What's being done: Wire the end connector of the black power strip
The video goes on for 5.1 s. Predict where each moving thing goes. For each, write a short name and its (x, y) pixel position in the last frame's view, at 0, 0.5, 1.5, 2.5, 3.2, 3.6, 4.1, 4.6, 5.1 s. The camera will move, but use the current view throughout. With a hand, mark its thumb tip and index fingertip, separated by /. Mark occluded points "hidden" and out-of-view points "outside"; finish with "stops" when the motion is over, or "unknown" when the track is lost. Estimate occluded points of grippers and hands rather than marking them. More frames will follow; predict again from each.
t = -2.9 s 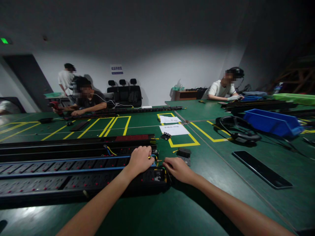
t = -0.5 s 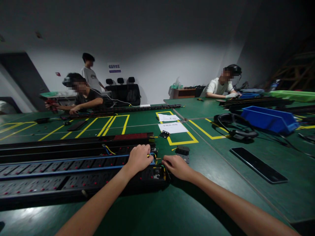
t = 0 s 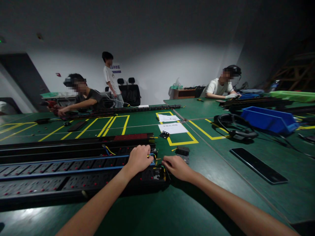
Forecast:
right hand: (163, 162)/(166, 168) (163, 162)/(166, 168) (164, 162)/(164, 164) (161, 162)/(158, 161) (164, 161)/(161, 165) stops

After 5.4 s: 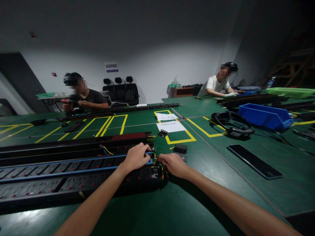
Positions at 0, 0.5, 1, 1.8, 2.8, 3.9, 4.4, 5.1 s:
right hand: (163, 160)/(160, 164) (162, 160)/(160, 163) (162, 160)/(160, 163) (162, 160)/(160, 163) (161, 160)/(158, 161) (182, 140)/(180, 139) (173, 149)/(172, 141) (177, 144)/(174, 139)

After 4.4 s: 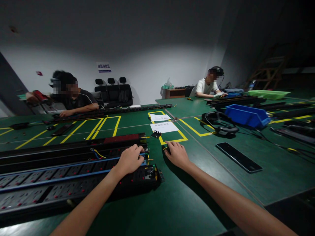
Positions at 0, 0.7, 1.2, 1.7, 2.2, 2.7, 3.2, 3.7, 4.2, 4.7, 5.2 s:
small black end connector: (170, 149) (173, 147) (174, 147) (173, 148) (173, 150) (179, 148) (180, 146) stops
right hand: (167, 150)/(165, 142) (170, 144)/(168, 140) (177, 141)/(175, 140) (176, 142)/(174, 145) (174, 144)/(171, 144) (164, 149)/(163, 139) (165, 150)/(165, 142) (165, 150)/(164, 147) stops

